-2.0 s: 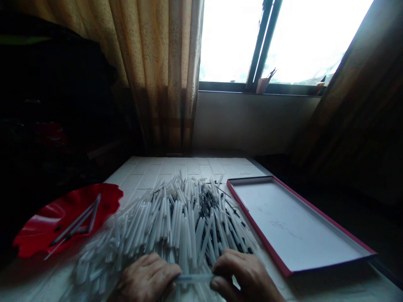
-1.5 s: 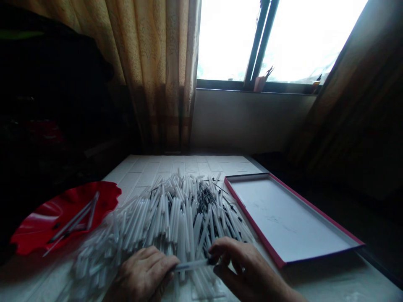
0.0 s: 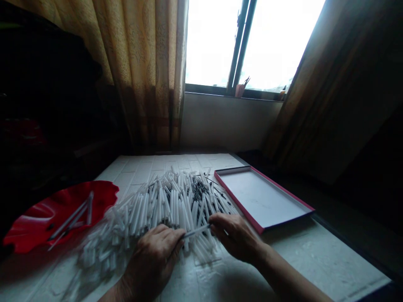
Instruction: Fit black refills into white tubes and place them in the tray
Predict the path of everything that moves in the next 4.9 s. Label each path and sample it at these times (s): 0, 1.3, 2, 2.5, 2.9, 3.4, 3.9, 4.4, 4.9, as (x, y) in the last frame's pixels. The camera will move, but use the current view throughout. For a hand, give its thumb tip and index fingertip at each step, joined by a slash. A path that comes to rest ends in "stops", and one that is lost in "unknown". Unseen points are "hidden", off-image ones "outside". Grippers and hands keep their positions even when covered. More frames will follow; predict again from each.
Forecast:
white pen tube with black tip: (196, 232) (198, 236) (199, 236) (201, 237) (200, 241) (201, 243) (201, 242) (201, 238) (199, 237)
left hand: (182, 239)/(187, 236) (184, 241)/(190, 237) (186, 243)/(190, 238) (188, 243)/(193, 239) (186, 246)/(192, 243) (185, 246)/(192, 243) (187, 246)/(191, 243) (187, 243)/(191, 241) (185, 241)/(191, 237)
right hand: (213, 228)/(211, 233) (213, 230)/(219, 244) (213, 230)/(214, 239) (215, 229)/(220, 242) (214, 233)/(222, 247) (215, 239)/(222, 251) (213, 235)/(224, 252) (214, 236)/(224, 251) (209, 230)/(221, 248)

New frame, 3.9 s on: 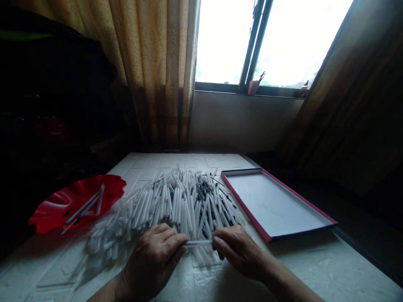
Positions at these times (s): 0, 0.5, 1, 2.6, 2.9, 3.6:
white pen tube with black tip: (199, 243) (199, 240) (197, 238) (192, 227) (193, 239) (202, 230)
left hand: (185, 246)/(189, 244) (185, 243)/(189, 241) (182, 241)/(189, 237) (172, 227)/(173, 226) (179, 240)/(180, 238) (179, 234)/(185, 230)

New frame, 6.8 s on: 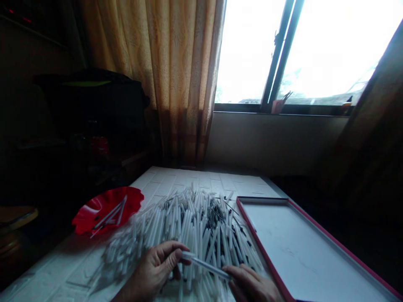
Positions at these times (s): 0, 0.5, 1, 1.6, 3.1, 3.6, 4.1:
white pen tube with black tip: (206, 266) (208, 274) (208, 280) (207, 276) (253, 220) (256, 222) (252, 224)
left hand: (184, 248)/(189, 253) (191, 261)/(194, 265) (197, 266)/(195, 276) (200, 261)/(195, 269) unknown

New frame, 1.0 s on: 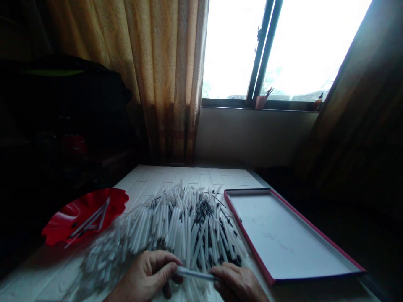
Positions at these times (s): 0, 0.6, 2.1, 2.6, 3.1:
white pen tube with black tip: (195, 274) (194, 271) (238, 211) (241, 212) (238, 215)
right hand: (215, 282)/(207, 277) (215, 280)/(207, 277) (234, 211)/(236, 208) (235, 210)/(237, 206) (233, 217)/(235, 213)

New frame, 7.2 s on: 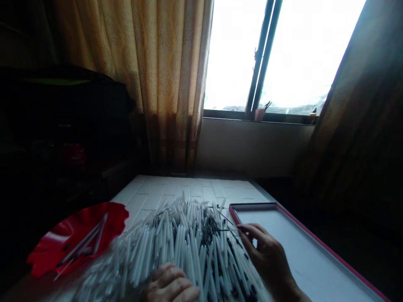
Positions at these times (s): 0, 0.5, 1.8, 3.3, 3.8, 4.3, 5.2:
white pen tube: hidden hidden (193, 274) hidden (194, 282) (194, 292) hidden
thin black refill: (229, 230) (231, 248) (229, 263) hidden hidden hidden hidden
left hand: (185, 296)/(195, 292) (191, 289)/(196, 285) (181, 277)/(188, 269) unknown
right hand: (239, 231)/(236, 229) (244, 234)/(239, 233) (267, 255)/(259, 249) unknown

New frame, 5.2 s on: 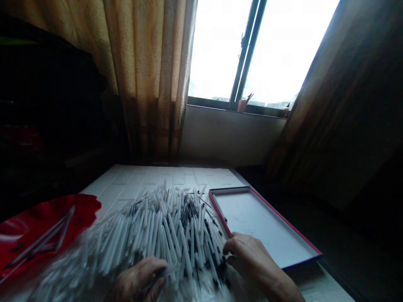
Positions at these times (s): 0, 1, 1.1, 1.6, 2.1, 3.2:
small black pen tip: (225, 256) (183, 263) (182, 263) (185, 263) hidden hidden
right hand: (234, 259)/(223, 257) (187, 271)/(182, 266) (185, 272)/(182, 266) (189, 266)/(183, 268) (187, 273)/(178, 270) (184, 274)/(178, 275)

